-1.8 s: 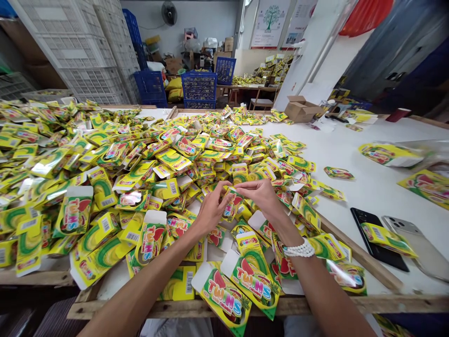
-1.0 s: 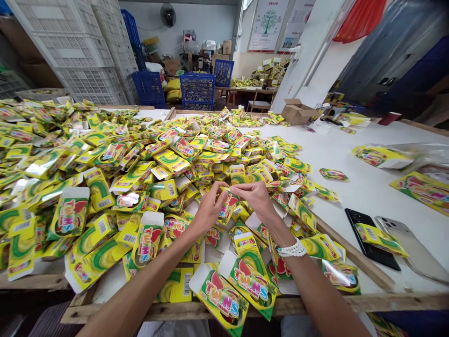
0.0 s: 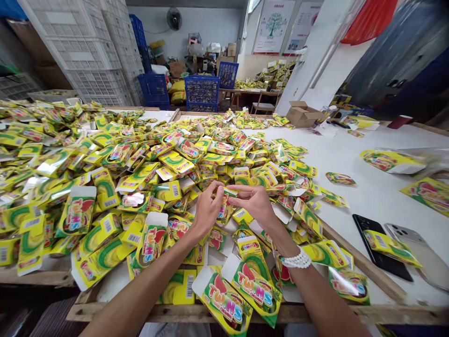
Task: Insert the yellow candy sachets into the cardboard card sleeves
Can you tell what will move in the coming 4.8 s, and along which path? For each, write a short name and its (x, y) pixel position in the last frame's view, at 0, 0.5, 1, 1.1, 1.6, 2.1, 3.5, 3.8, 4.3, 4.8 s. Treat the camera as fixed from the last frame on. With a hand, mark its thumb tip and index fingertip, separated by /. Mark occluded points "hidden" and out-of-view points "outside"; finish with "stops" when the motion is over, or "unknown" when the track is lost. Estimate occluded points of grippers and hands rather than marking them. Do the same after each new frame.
yellow Twins candy sleeve: (226, 206) (229, 203) (236, 207) (236, 207) (237, 197) (235, 201) (228, 187) (297, 179) hidden hidden
yellow Twins candy sleeve: (241, 178) (241, 178) (241, 178) (241, 178) (241, 178) (241, 178) (241, 178) (241, 178) (241, 178) (230, 198)
left hand: (222, 186)/(225, 191) (225, 190)/(224, 192) (232, 196)/(225, 198) (233, 194)/(225, 197) (233, 191)/(231, 182) (238, 192)/(232, 187) (230, 186)/(211, 178) (209, 174)/(205, 176) (222, 186)/(214, 183) (231, 185)/(231, 182)
right hand: (225, 199)/(224, 187) (229, 197)/(226, 188) (239, 198)/(229, 193) (239, 198)/(230, 192) (238, 187)/(241, 181) (232, 189)/(231, 183) (234, 186)/(238, 181) (301, 168)/(297, 165) (242, 189)/(245, 171) (235, 197)/(234, 184)

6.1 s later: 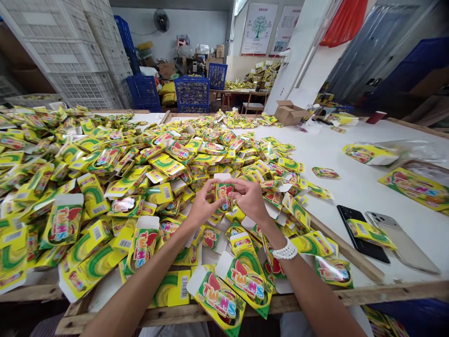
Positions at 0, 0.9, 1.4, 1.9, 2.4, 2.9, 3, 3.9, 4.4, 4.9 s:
yellow Twins candy sleeve: (224, 193) (224, 191) (217, 189) (218, 196) (218, 197) (212, 194) (211, 194) (210, 192) (210, 192) (215, 195)
left hand: (229, 198)/(222, 184) (227, 193)/(219, 183) (227, 200)/(214, 176) (215, 205)/(220, 183) (213, 206)/(218, 185) (209, 202)/(214, 182) (212, 201)/(213, 181) (207, 200)/(211, 180) (208, 199)/(208, 180) (214, 200)/(215, 181)
right hand: (228, 193)/(221, 183) (231, 189)/(225, 177) (219, 193)/(223, 170) (223, 186)/(222, 185) (222, 189)/(221, 185) (219, 195)/(214, 181) (218, 195)/(215, 180) (219, 194)/(216, 184) (216, 195)/(214, 184) (220, 189)/(221, 186)

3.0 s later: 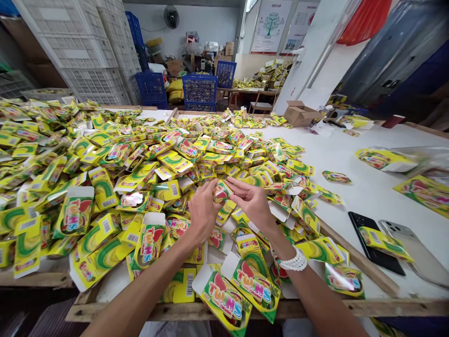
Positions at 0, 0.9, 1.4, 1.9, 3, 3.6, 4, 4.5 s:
yellow Twins candy sleeve: (221, 193) (221, 192) (219, 192) (224, 194) (223, 194) (224, 190) (225, 196) (227, 200)
left hand: (219, 200)/(221, 180) (214, 199)/(219, 179) (214, 198)/(216, 179) (221, 199)/(223, 180) (220, 202)/(222, 182) (229, 187)/(220, 174) (226, 186)/(223, 181) (231, 188)/(229, 183)
right hand: (226, 195)/(223, 179) (228, 194)/(224, 183) (225, 194)/(222, 183) (230, 189)/(230, 186) (228, 190)/(228, 186) (231, 186)/(231, 175) (232, 186)/(233, 180) (237, 185)/(238, 186)

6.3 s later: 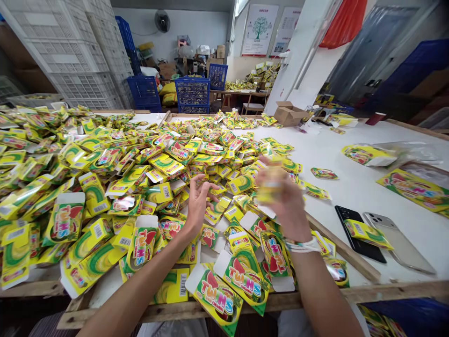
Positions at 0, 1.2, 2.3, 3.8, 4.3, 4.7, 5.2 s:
yellow Twins candy sleeve: hidden (210, 195) (223, 192) (221, 201) (220, 202) (219, 198) (216, 196)
left hand: (211, 180)/(206, 178) (211, 189)/(216, 190) (219, 186)/(216, 174) (215, 191)/(214, 181) (212, 195)/(217, 183) (225, 201)/(218, 186) (216, 202)/(212, 184)
right hand: (256, 179)/(254, 167) (217, 197)/(208, 188) (222, 185)/(224, 180) (226, 183)/(225, 183) (221, 191)/(223, 188) (221, 190)/(224, 186) (219, 193)/(216, 186)

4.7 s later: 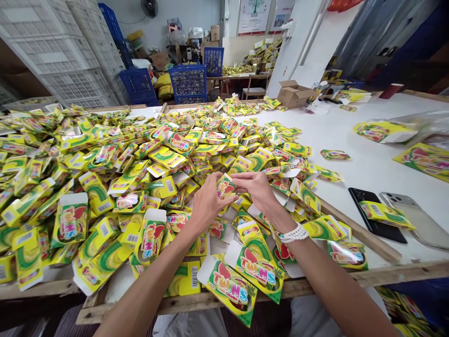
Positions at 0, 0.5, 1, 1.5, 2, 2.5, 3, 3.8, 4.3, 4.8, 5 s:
yellow Twins candy sleeve: (221, 203) (221, 203) (221, 203) (221, 203) (221, 203) (221, 203) (221, 203) (219, 206) (222, 190) (218, 177) (213, 177)
left hand: (231, 192)/(223, 176) (222, 193)/(217, 175) (222, 193)/(218, 173) (225, 196)/(222, 177) (225, 192)/(219, 172) (205, 173)/(208, 167) (226, 208)/(225, 190) (207, 184)/(212, 174) (204, 180)/(204, 173) (240, 187)/(228, 171) (232, 185)/(220, 178)
right hand: (226, 180)/(229, 176) (224, 184)/(221, 177) (225, 181)/(222, 174) (223, 183)/(218, 174) (218, 188)/(217, 175) (374, 134)/(376, 124) (236, 176)/(235, 176) (227, 211)/(214, 197) (229, 183)/(226, 183) (226, 175)/(227, 172) (221, 180)/(221, 165)

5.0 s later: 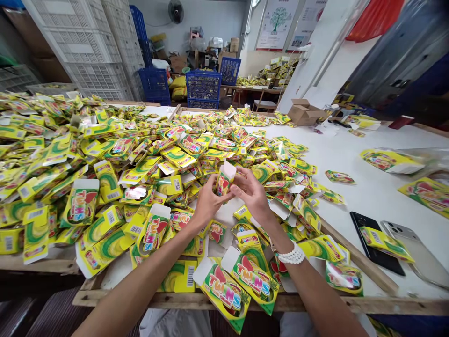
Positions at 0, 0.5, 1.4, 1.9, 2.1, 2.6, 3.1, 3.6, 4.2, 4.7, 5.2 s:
yellow Twins candy sleeve: (224, 181) (235, 180) (235, 186) (234, 186) (239, 190) (236, 195) (233, 194) (231, 193) (232, 195) (233, 197) (227, 193)
left hand: (237, 191)/(226, 183) (236, 184)/(226, 167) (238, 188)/(234, 172) (238, 190)/(231, 177) (238, 194)/(231, 175) (230, 198)/(231, 178) (229, 194)/(226, 178) (230, 192)/(227, 178) (228, 195)/(227, 179) (229, 197)/(237, 187) (223, 193)/(226, 182)
right hand: (228, 186)/(230, 171) (236, 180)/(247, 172) (234, 185)/(236, 177) (232, 185)/(236, 171) (248, 171)/(243, 167) (245, 182)/(241, 181) (238, 184)/(237, 179) (237, 185)/(237, 178) (239, 186)/(238, 181) (237, 182)/(236, 180) (228, 191)/(225, 178)

